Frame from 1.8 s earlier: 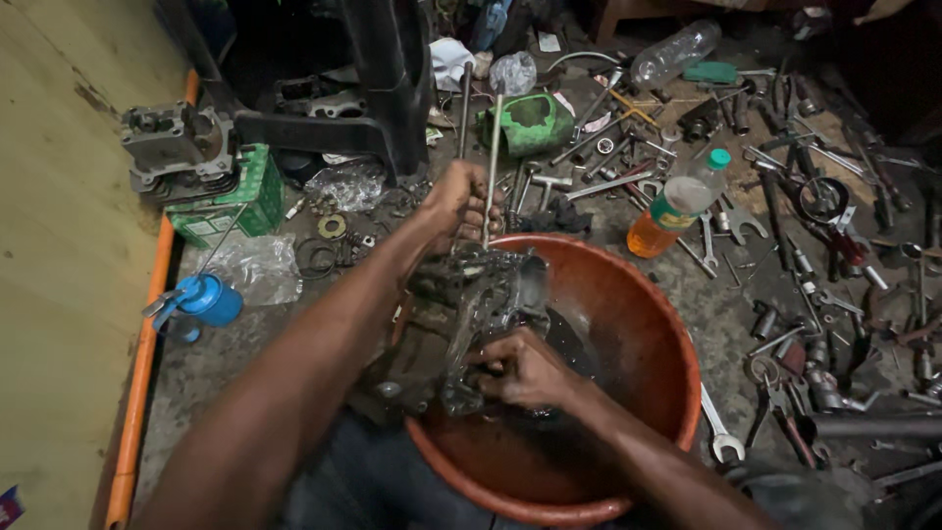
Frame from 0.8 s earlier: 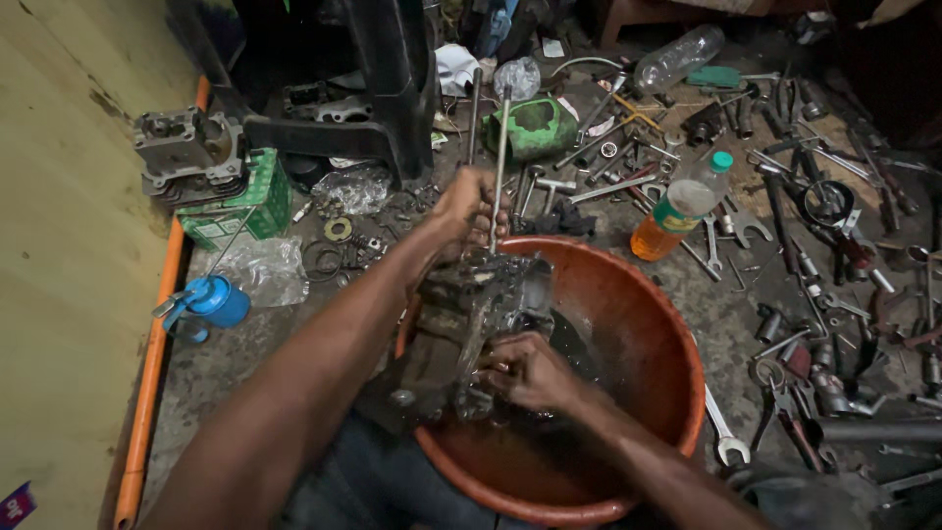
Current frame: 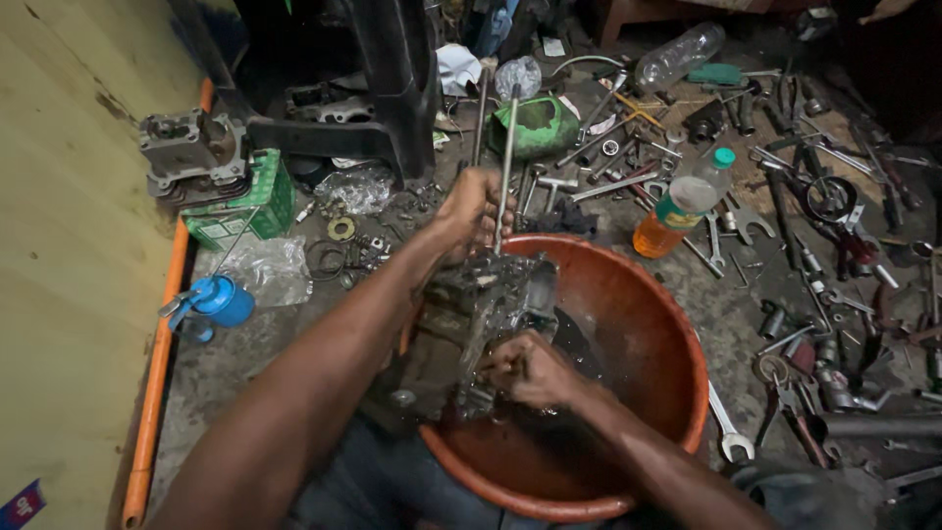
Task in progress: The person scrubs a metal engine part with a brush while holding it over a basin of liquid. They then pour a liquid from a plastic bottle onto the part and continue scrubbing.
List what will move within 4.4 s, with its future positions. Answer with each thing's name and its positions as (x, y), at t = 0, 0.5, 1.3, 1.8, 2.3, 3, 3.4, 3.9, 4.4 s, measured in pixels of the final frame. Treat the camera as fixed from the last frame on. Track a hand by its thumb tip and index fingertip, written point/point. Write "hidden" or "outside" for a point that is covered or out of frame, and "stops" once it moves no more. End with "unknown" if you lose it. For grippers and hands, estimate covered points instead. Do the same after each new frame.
metal engine crankcase with long studs: (474, 334) (473, 332) (497, 331) (492, 327) (490, 324) (486, 325) (481, 326) stops
small dark scrubbing brush: (487, 368) (495, 369) (531, 368) (526, 367) (504, 372) (528, 342) (504, 359) (571, 321) hidden
left hand: (494, 190)/(509, 205) (480, 182)/(499, 201) (522, 176)/(528, 193) (521, 172)/(523, 185) (523, 175)/(526, 190) (521, 174)/(526, 193) (519, 174)/(527, 194) (504, 176)/(518, 195) (501, 176)/(508, 194)
right hand: (498, 374)/(505, 377) (503, 373)/(495, 365) (540, 380)/(523, 373) (532, 363)/(529, 383) (510, 366)/(531, 387) (548, 321)/(534, 370) (510, 344)/(531, 379) (584, 339)/(591, 327) (580, 366)/(579, 361)

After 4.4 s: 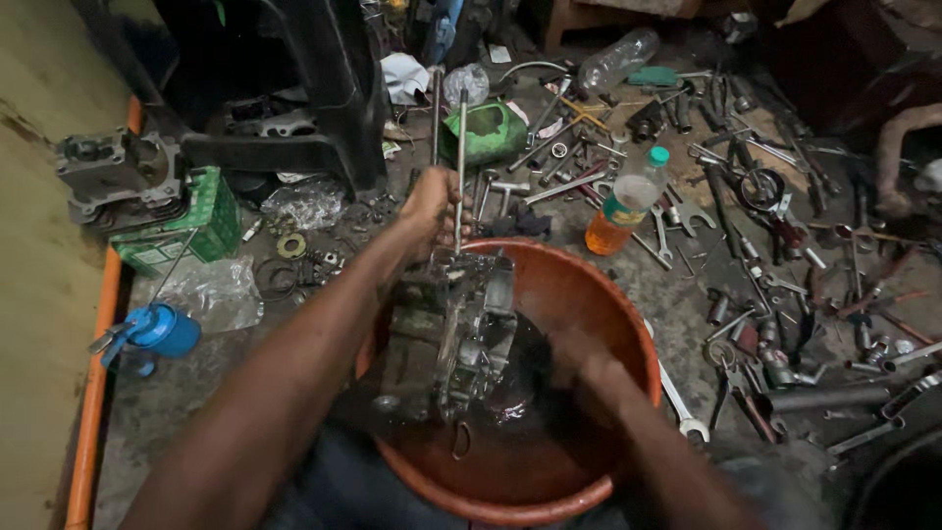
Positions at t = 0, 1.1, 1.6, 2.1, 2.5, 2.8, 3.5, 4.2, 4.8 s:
metal engine crankcase with long studs: (440, 334) (426, 338) (428, 340) (431, 343) (428, 340) (429, 343) (421, 342) (424, 334) (422, 334)
small dark scrubbing brush: hidden (524, 331) (512, 358) (508, 368) (510, 374) (516, 363) (498, 356) (494, 366) (488, 383)
left hand: (455, 183)/(463, 200) (418, 199)/(439, 209) (422, 202)/(442, 210) (425, 200)/(442, 209) (420, 201)/(440, 210) (426, 201)/(442, 210) (426, 202)/(449, 210) (441, 190)/(464, 207) (434, 191)/(459, 206)
right hand: (549, 365)/(548, 359) (537, 352)/(526, 333) (508, 371)/(518, 347) (520, 388)/(516, 365) (517, 385)/(504, 360) (519, 366)/(516, 361) (490, 365)/(494, 348) (487, 372)/(485, 359) (489, 393)/(482, 377)

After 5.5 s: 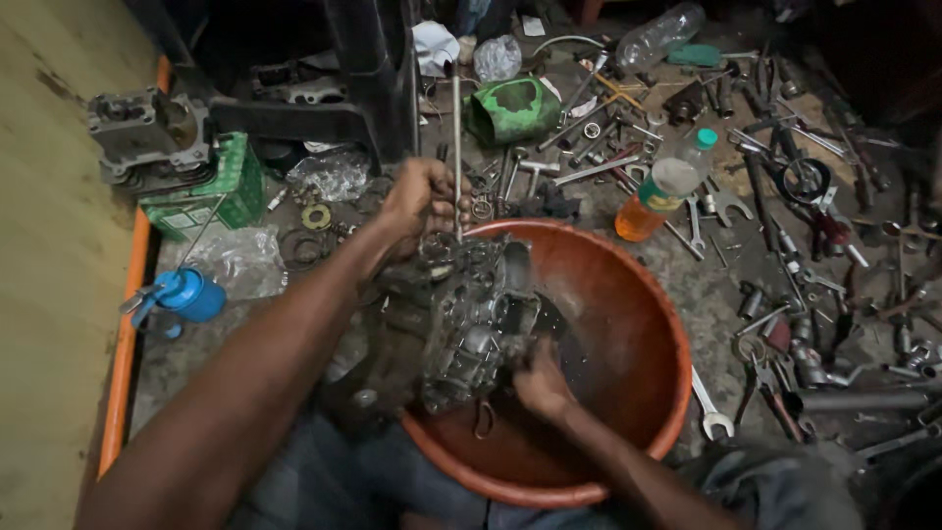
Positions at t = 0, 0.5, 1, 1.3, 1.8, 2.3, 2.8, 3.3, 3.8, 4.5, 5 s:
small dark scrubbing brush: (518, 358) (514, 362) (559, 312) (543, 317) (500, 344) (508, 345) (510, 345) (508, 355) (507, 337) (507, 347) (521, 338)
right hand: (516, 358)/(531, 329) (515, 361)/(527, 327) (568, 322)/(583, 289) (558, 319)/(560, 310) (495, 364)/(509, 342) (506, 370)/(527, 339) (515, 361)/(522, 332) (509, 348)/(521, 343) (508, 355)/(511, 347) (516, 365)/(512, 344) (524, 344)/(518, 331)

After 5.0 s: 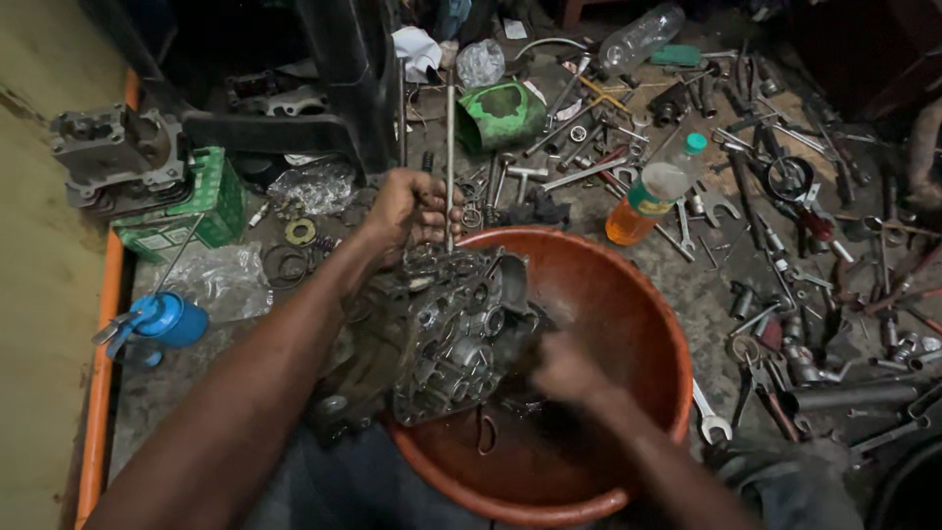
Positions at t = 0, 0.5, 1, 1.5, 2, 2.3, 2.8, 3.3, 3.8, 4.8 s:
small dark scrubbing brush: (518, 352) (514, 349) (557, 341) (519, 370) (513, 360) (527, 351) (505, 357) (511, 367) (515, 361) (525, 374)
left hand: (428, 192)/(454, 200) (441, 198)/(465, 206) (434, 193)/(460, 199) (437, 199)/(463, 204) (449, 201)/(471, 206) stops
right hand: (522, 358)/(515, 345) (525, 361)/(527, 355) (570, 358)/(576, 353) (527, 394)/(521, 371) (514, 389)/(516, 370) (520, 385)/(522, 362) (516, 385)/(511, 368) (516, 397)/(510, 369) (516, 393)/(516, 371) (540, 386)/(513, 361)

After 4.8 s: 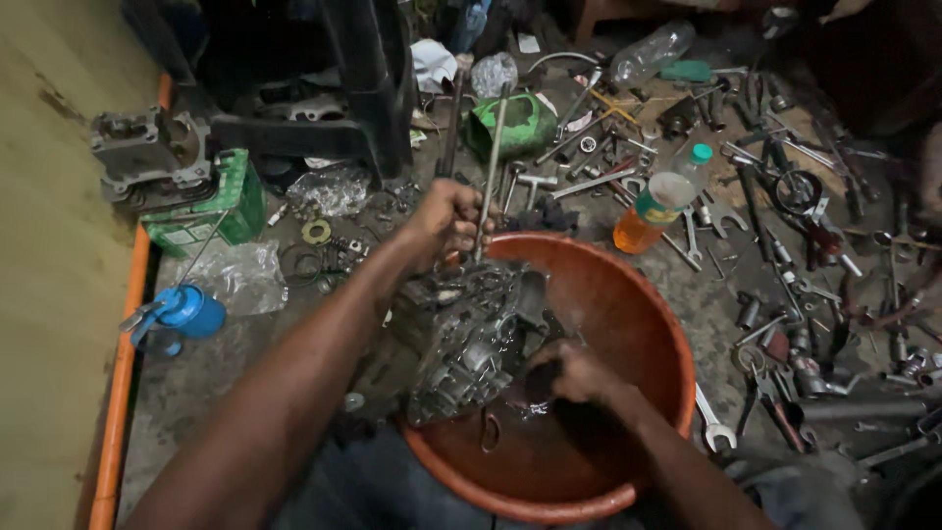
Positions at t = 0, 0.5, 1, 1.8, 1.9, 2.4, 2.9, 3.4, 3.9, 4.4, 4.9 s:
metal engine crankcase with long studs: (455, 342) (454, 343) (454, 340) (452, 339) (453, 342) (452, 343) (453, 344) (451, 342) (462, 361) (508, 387) (510, 390)
small dark scrubbing brush: (536, 375) (530, 378) (525, 369) (519, 362) (521, 361) (524, 369) (539, 352) (535, 345) (541, 362) hidden hidden
left hand: (470, 209)/(491, 212) (469, 211)/(490, 213) (470, 207)/(490, 210) (469, 207)/(489, 211) (471, 206)/(492, 209) (469, 207)/(492, 213) (472, 210)/(494, 218) (476, 210)/(497, 215) (509, 232)/(524, 236) (663, 309)/(681, 253) (656, 313)/(656, 303)
right hand: (551, 388)/(525, 363) (552, 392)/(519, 362) (540, 402)/(520, 381) (529, 397)/(540, 383) (528, 394)/(529, 374) (543, 389)/(532, 380) (550, 387)/(526, 359) (538, 389)/(528, 356) (544, 386)/(532, 355) (531, 369)/(524, 338) (546, 370)/(536, 336)

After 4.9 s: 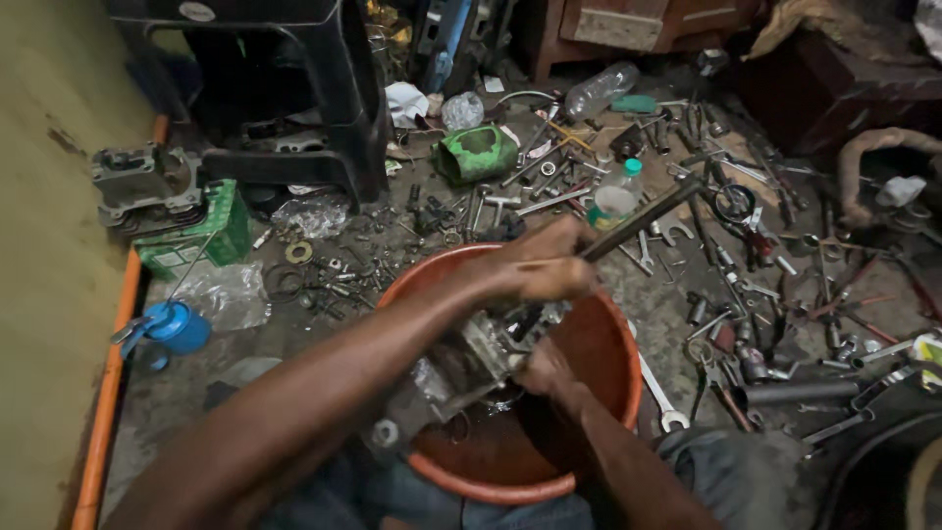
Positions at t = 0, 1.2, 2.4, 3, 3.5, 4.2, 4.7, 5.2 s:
metal engine crankcase with long studs: (465, 361) (435, 331) (436, 332) (435, 332) (437, 333) stops
small dark scrubbing brush: hidden (503, 362) (490, 380) (494, 379) (469, 363) (437, 378) (430, 393) (428, 396)
left hand: (577, 287)/(581, 283) (434, 215)/(462, 216) (438, 218)/(469, 221) (437, 216)/(467, 220) (434, 219)/(465, 221) stops
right hand: (510, 367)/(500, 336) (513, 384)/(496, 367) (515, 401)/(514, 386) (516, 413)/(515, 393) (491, 402)/(461, 363) (462, 402)/(453, 390) (452, 421)/(456, 415) (457, 440)/(457, 421)

